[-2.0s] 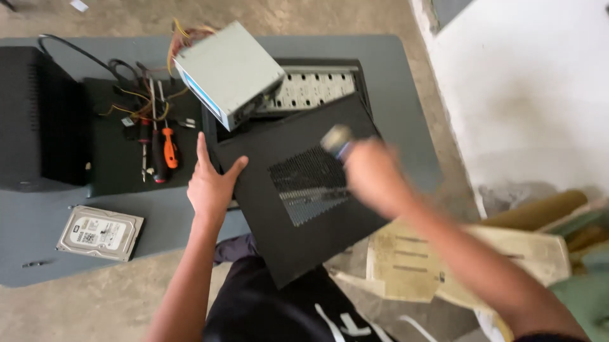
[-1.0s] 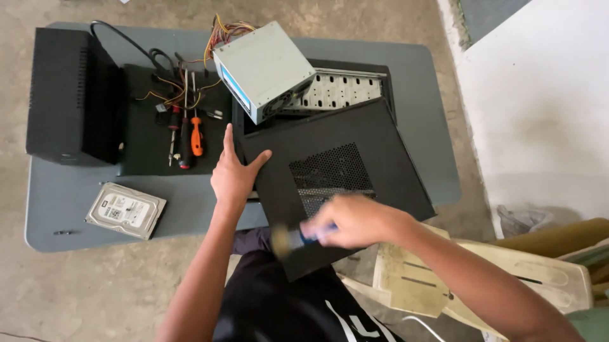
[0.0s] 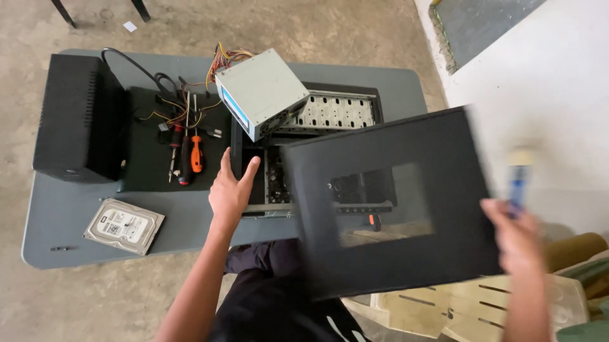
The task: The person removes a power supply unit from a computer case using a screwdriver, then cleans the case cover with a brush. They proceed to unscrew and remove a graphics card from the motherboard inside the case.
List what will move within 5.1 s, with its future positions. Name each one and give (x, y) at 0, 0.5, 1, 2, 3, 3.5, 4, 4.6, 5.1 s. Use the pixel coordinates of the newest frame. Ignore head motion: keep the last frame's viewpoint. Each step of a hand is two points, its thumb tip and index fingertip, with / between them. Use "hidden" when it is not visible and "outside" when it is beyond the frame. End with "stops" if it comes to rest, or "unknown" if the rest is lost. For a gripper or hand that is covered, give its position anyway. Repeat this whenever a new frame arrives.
black vented case side panel: (388, 204) (477, 138) (363, 189) (344, 199) (344, 204) (344, 197) (347, 200) stops
blue-handled paintbrush: (518, 185) (596, 228) (363, 285) (340, 245) (359, 242) (319, 271) (327, 216) (351, 159) (307, 188)
left hand: (257, 160)/(228, 148) (328, 174)/(324, 156) (316, 213)/(326, 208) (281, 203)/(271, 202) (297, 196)/(285, 167) (298, 199)/(286, 168) (300, 199)/(275, 166) (276, 179)/(273, 176) (266, 180)/(276, 168)
right hand: (488, 201)/(494, 210) (566, 184)/(583, 223) (371, 288)/(374, 266) (343, 233)/(338, 232) (361, 256)/(357, 237) (326, 275)/(317, 266) (330, 229)/(329, 217) (344, 178)/(342, 172) (309, 211)/(309, 205)

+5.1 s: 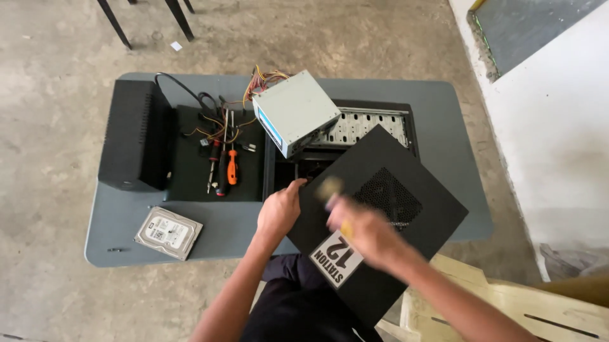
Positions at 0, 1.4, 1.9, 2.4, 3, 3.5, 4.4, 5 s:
blue-handled paintbrush: (336, 204) (325, 232) (332, 247) (368, 195) (346, 220) (342, 216) (422, 251) (432, 279)
left hand: (295, 194)/(305, 182) (296, 195)/(306, 187) (296, 194)/(304, 183) (296, 195)/(306, 186) (295, 194)/(305, 186) (296, 194)/(305, 186) (299, 192)/(303, 184) (308, 198)/(307, 186)
right hand: (338, 227)/(338, 221) (332, 235)/(326, 229) (342, 253)/(340, 237) (361, 210)/(359, 206) (355, 211)/(349, 213) (356, 216)/(346, 212) (410, 245)/(405, 256) (425, 261)/(424, 273)

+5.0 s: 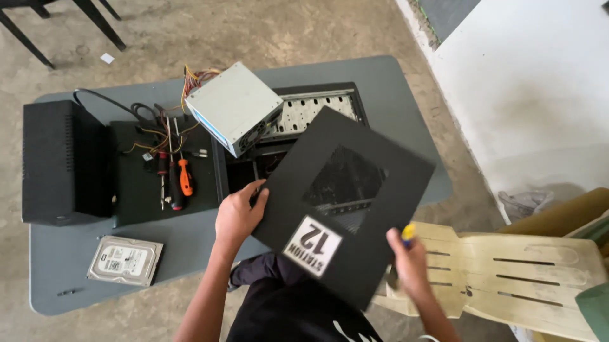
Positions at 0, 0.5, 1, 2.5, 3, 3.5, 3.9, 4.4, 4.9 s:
black vented case side panel: (341, 201) (377, 159) (408, 124) (406, 143) stops
blue-handled paintbrush: (403, 247) (406, 188) (408, 137) (394, 186) (393, 189) (393, 189) stops
grey power supply unit with wires: (234, 107) (234, 107) (234, 107) (237, 105) (214, 121) (142, 197) (168, 243) (192, 244) (198, 237)
left hand: (266, 194)/(264, 182) (267, 194)/(266, 189) (269, 193)/(269, 189) (223, 110)/(203, 120) (190, 130)/(176, 133) (112, 221)/(122, 204) (138, 252)/(146, 240) (168, 247)/(167, 228) (165, 240)/(158, 228)

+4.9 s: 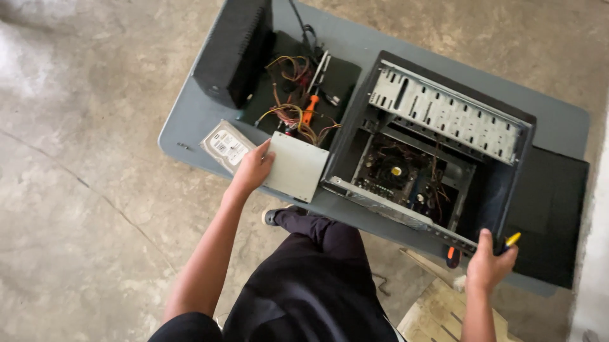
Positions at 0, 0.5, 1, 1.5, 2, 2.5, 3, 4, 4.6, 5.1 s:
blue-handled paintbrush: (502, 250) (504, 249) (504, 251) (504, 250) (504, 250) (500, 248) (439, 274) (174, 131) (182, 134) (184, 139)
small screws: (184, 146) (184, 146) (181, 142) hidden hidden hidden (289, 168) stops
black and orange long screwdriver: (453, 256) (453, 256) (453, 256) (453, 256) (453, 256) (453, 256) (453, 256) (453, 256) (468, 262) (573, 226)
left hand: (271, 153)/(269, 140) (178, 151)/(169, 139) (186, 145)/(184, 143) (176, 146)/(183, 144) (254, 149)/(258, 145) (285, 175)/(288, 170) (287, 174)/(288, 166) (177, 143)/(182, 143) (183, 143)/(165, 139) (339, 127)/(341, 119)
right hand: (488, 231)/(507, 240) (489, 230)/(500, 240) (491, 232)/(501, 242) (491, 232)/(500, 242) (488, 231)/(503, 239) (485, 228)/(502, 238) (471, 271)/(463, 272) (484, 254)/(496, 256) (463, 259)/(474, 259) (574, 254)/(592, 247)

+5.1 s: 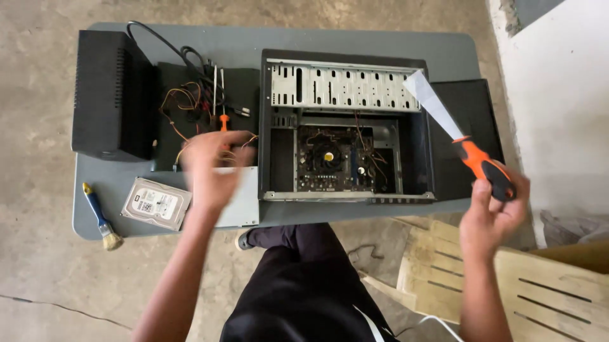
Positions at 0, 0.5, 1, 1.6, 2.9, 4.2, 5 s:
black and orange long screwdriver: (473, 157) (467, 177) (414, 168) (394, 165) (389, 173) (341, 127) (328, 123)
black CPU cooler fan: (328, 157) (328, 157) (328, 157) (329, 153) (189, 105) (184, 112) (184, 112)
left hand: (239, 147)/(238, 138) (308, 157)/(306, 153) (314, 148)/(313, 144) (323, 174)/(328, 139) (200, 125)/(174, 99) (304, 168)/(315, 148) (328, 140)/(321, 131)
right hand: (485, 179)/(497, 166) (499, 155)/(480, 151) (437, 151)/(409, 156) (403, 148)/(389, 160) (392, 147)/(383, 162) (331, 128)/(338, 121) (325, 129)/(322, 121)

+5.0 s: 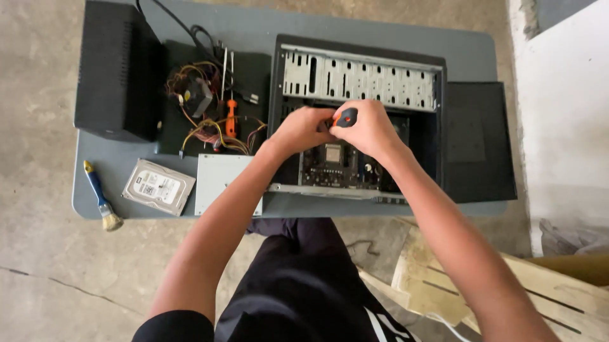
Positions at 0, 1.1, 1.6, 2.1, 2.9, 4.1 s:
black and orange long screwdriver: (341, 120) (346, 123) (339, 116) (346, 118) (364, 133) (352, 163)
left hand: (338, 137)/(332, 126) (338, 137)/(335, 130) (339, 137)/(331, 133) (337, 139)/(332, 135) (313, 141)/(313, 139) (316, 144)/(316, 140)
right hand: (337, 126)/(335, 117) (352, 117)/(360, 102) (344, 116)/(348, 101) (338, 132)/(342, 106) (375, 143)/(363, 136) (355, 164)/(358, 154)

